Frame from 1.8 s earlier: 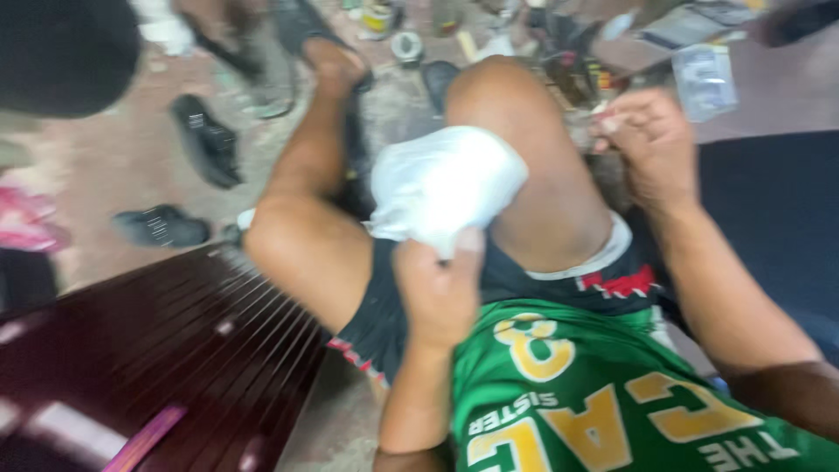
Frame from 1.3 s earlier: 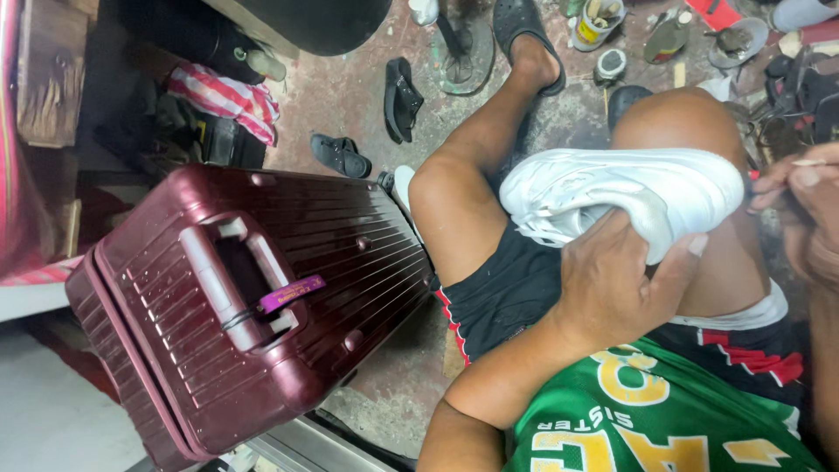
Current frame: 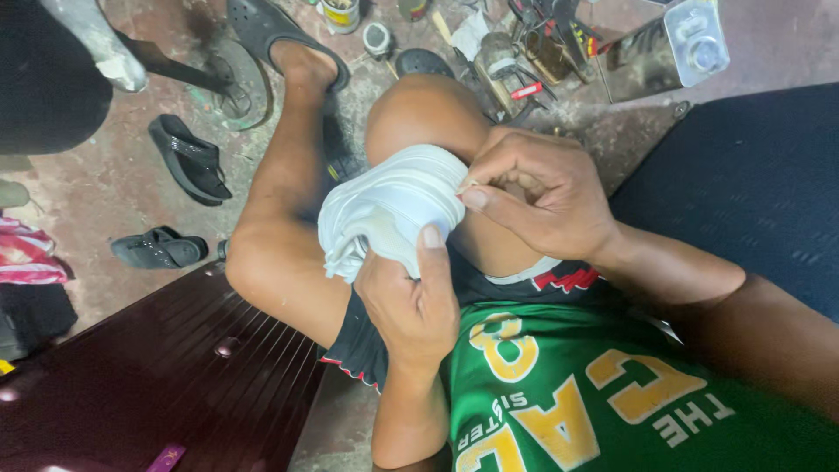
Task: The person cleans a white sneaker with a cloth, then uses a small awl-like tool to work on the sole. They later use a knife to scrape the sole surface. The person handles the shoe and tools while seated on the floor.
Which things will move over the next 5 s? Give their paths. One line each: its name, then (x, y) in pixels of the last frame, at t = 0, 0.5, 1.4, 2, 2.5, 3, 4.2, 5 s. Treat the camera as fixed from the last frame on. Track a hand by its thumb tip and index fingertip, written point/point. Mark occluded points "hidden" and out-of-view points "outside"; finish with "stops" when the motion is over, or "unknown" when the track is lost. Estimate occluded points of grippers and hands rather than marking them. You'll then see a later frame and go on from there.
white sneaker: (393, 210) (391, 208) (397, 202) (406, 189) (399, 181) (403, 186) (398, 188) (411, 193)
small red-tipped tool: (468, 187) (452, 182) (463, 180) (459, 183) (456, 179) (465, 154) (456, 150) (473, 181)
left hand: (427, 231)/(436, 212) (429, 217)/(435, 199) (433, 201)/(438, 193) (420, 191)/(433, 184) (414, 180)/(427, 178) (426, 183)/(432, 177) (441, 193)/(447, 180) (447, 193)/(449, 187)
right hand: (474, 201)/(475, 193) (455, 185)/(465, 180) (464, 188)/(472, 181) (462, 189)/(473, 180) (455, 183)/(468, 175) (464, 158)/(474, 156) (463, 164)/(468, 156) (471, 178)/(473, 168)

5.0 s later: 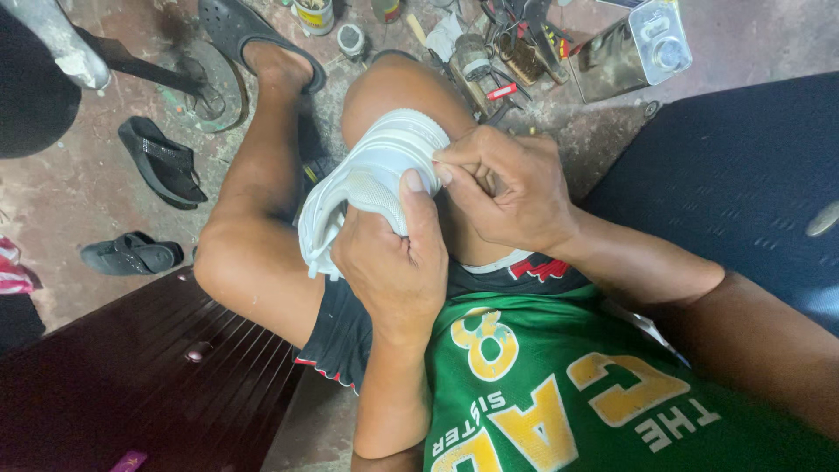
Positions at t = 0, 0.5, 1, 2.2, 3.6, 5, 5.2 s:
white sneaker: (374, 177) (371, 174) (370, 184) (316, 201) (304, 218) (291, 256) (293, 255)
small red-tipped tool: (439, 163) (435, 172) (425, 153) (399, 191) hidden hidden hidden
left hand: (410, 175)/(414, 169) (383, 169)/(387, 170) (414, 185)/(414, 175) (257, 238)/(275, 193) (227, 247)/(230, 194) (224, 252)/(226, 210) (224, 255)/(225, 209)
right hand: (437, 159)/(438, 148) (441, 186)/(447, 172) (433, 153)/(433, 147) (407, 204)/(388, 188) (337, 203)/(329, 188) (327, 277)/(321, 243) (327, 271)/(320, 239)

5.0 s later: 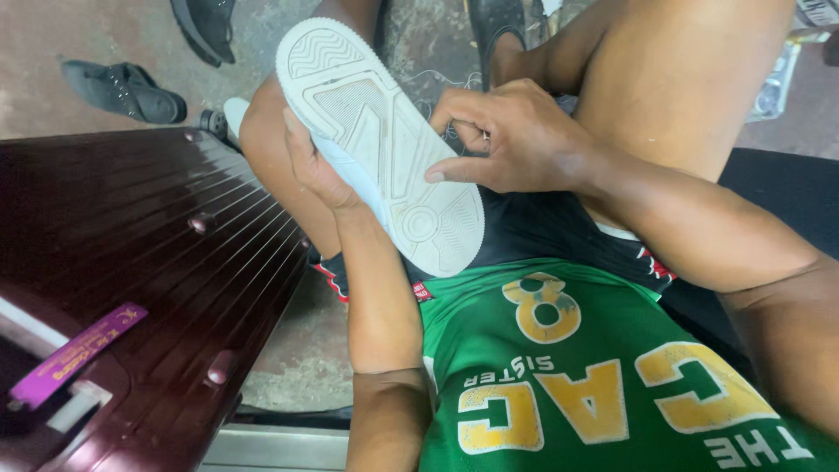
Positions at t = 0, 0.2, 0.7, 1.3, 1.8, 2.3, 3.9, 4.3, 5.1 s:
white sneaker: (380, 144) (381, 145) (393, 117) (350, 112) (343, 146) (411, 163) outside (350, 3) (377, 78)
left hand: (287, 112)/(306, 65) (289, 114)/(306, 62) (324, 82)/(337, 48) (267, 144)/(267, 84) (211, 198)/(230, 104) (280, 249)/(299, 161) (314, 92)/(323, 47) (353, 82)/(334, 58) (335, 137)/(349, 136)
right hand: (435, 178)/(445, 138) (434, 173)/(440, 134) (456, 128)/(434, 106) (448, 198)/(423, 71) (428, 222)/(410, 88) (482, 188)/(415, 82) (568, 90)/(555, 90) (562, 77)/(567, 70) unknown

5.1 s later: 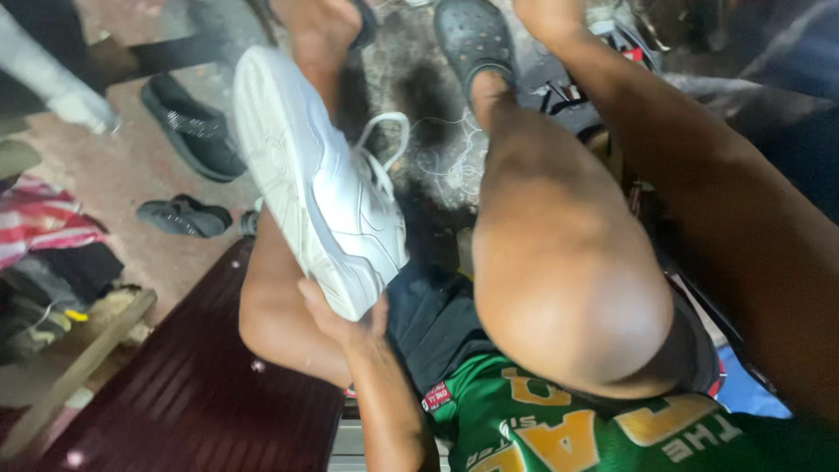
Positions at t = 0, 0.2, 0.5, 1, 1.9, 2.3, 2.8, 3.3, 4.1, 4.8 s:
white sneaker: (321, 190) (307, 192) (271, 224) (282, 288) (316, 388) (315, 435) (295, 254) (290, 298) (303, 336) (289, 328)
wooden-handled awl: outside (567, 5) (608, 33) (671, 142) outside outside outside outside outside outside
left hand: (300, 286)/(321, 249) (283, 289)/(320, 219) (266, 310)/(322, 234) (302, 359)/(340, 291) outside/(385, 421) outside/(398, 461) (316, 357)/(319, 319) (311, 406)/(290, 317) (310, 413)/(276, 317) (346, 393)/(328, 297)

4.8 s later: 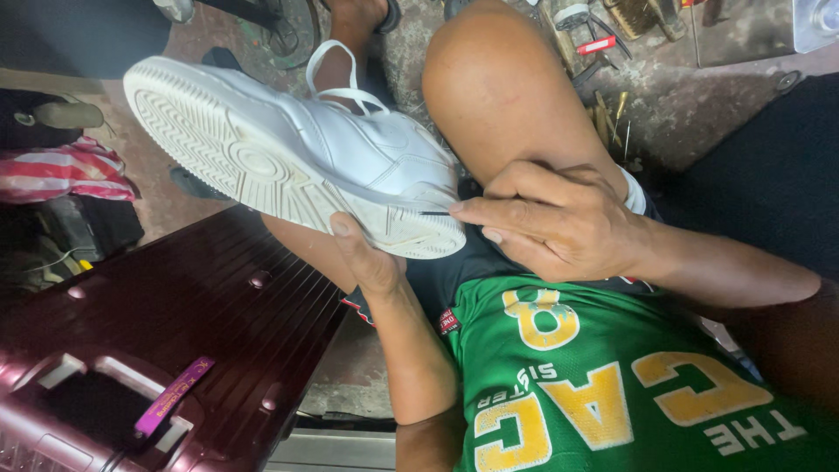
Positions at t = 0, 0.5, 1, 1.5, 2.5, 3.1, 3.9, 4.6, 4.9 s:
white sneaker: (299, 157) (309, 137) (306, 147) (300, 175) (322, 134) (329, 129) (345, 130) (337, 127) (339, 125)
wooden-handled awl: (455, 212) (480, 206) (470, 230) (449, 248) (464, 202) (468, 194) (467, 189) (452, 177) (447, 174)
left hand: (336, 222)/(339, 164) (337, 219)/(344, 173) (319, 224)/(321, 167) (289, 233)/(289, 167) (355, 206)/(337, 156) (359, 201)/(384, 177) (456, 215)/(426, 177) (446, 206)/(428, 176) (443, 201)/(427, 171)
right hand: (492, 233)/(463, 207) (487, 220)/(459, 186) (489, 241)/(458, 205) (491, 261)/(455, 236) (502, 229)/(473, 196) (504, 227)/(474, 188) (499, 214)/(474, 181) (484, 202)/(459, 170) (477, 201)/(451, 168)

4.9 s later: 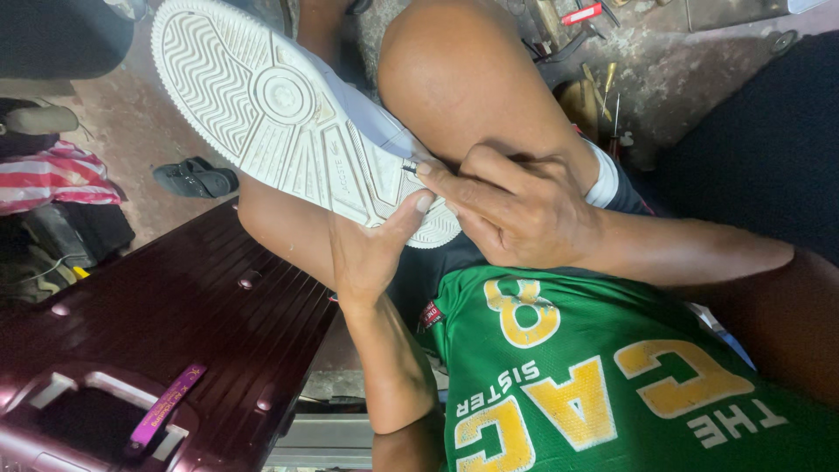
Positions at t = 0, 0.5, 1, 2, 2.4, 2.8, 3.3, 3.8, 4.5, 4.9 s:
white sneaker: (304, 121) (303, 117) (303, 116) (316, 134) (320, 132) (313, 132) (315, 135) (314, 135) (314, 139) (310, 144)
left hand: (423, 197)/(404, 165) (416, 192)/(399, 159) (423, 196)/(363, 134) (433, 194)/(417, 167) (435, 193)/(421, 170) (436, 194)/(421, 173) (434, 193)/(424, 178) (430, 192)/(421, 180) (438, 196)/(418, 175) (402, 199)/(404, 179)
right hand: (456, 198)/(425, 167) (466, 201)/(431, 168) (455, 199)/(421, 169) (471, 203)/(444, 170) (479, 205)/(451, 173) (480, 208)/(446, 171) (468, 199)/(432, 165) (469, 212)/(436, 172) (457, 203)/(429, 165) (459, 220)/(423, 174)

